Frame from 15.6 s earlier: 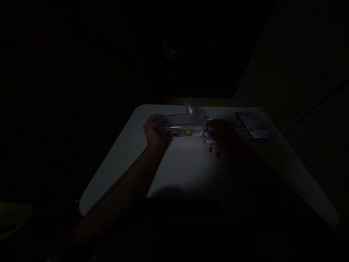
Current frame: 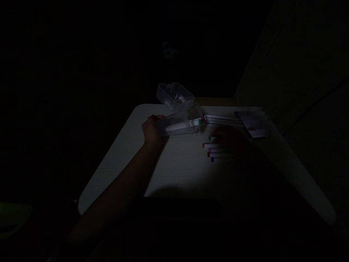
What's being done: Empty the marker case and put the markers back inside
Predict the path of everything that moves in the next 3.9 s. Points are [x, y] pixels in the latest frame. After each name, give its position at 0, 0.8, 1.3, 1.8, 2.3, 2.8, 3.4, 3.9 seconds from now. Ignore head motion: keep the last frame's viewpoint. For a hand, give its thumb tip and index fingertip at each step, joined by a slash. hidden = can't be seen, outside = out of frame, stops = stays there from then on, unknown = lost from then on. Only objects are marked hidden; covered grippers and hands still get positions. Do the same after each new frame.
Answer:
white marker with dark green cap: [225, 139] [230, 119] [226, 116] [242, 112] [227, 117] [208, 122] [205, 121] [202, 123]
right hand: [213, 138]/[209, 137] [220, 119]/[212, 111] [242, 112]/[244, 98] [290, 104]/[282, 91] [244, 113]/[247, 108] [217, 122]/[216, 116] [216, 123]/[213, 116] [213, 125]/[210, 117]

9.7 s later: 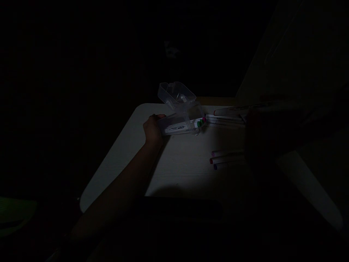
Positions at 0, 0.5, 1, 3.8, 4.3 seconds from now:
white marker with orange cap: hidden hidden [218, 122] [180, 130] [180, 130]
white marker with colored cap: hidden hidden hidden [215, 134] [239, 111]

